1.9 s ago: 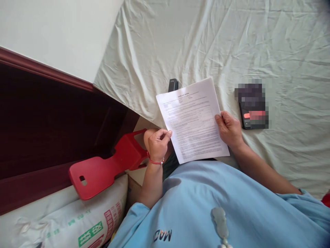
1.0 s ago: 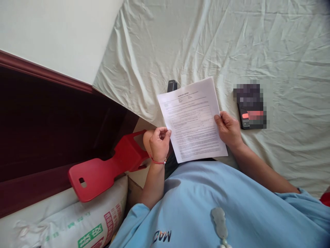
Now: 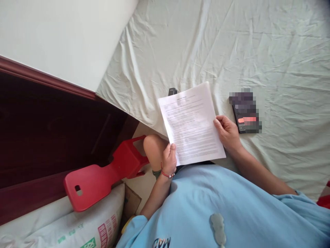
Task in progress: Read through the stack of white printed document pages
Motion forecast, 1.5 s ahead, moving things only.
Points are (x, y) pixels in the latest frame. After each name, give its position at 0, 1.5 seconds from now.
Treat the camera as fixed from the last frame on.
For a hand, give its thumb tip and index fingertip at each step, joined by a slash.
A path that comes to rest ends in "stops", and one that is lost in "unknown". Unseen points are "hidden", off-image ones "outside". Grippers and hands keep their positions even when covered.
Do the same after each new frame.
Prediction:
left hand: (174, 143)/(178, 141) (178, 144)/(178, 150)
right hand: (214, 121)/(213, 123) (217, 130)/(219, 132)

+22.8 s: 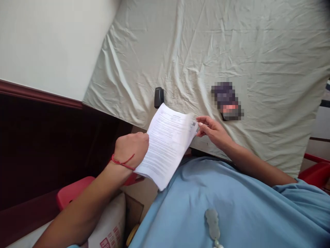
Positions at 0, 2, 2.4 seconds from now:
stack of white printed pages: (166, 145) (168, 136) (171, 136)
left hand: (145, 141)/(144, 146) (155, 153)/(153, 156) (158, 151)/(156, 157)
right hand: (197, 123)/(195, 121) (186, 117)/(186, 115) (191, 128)/(194, 131)

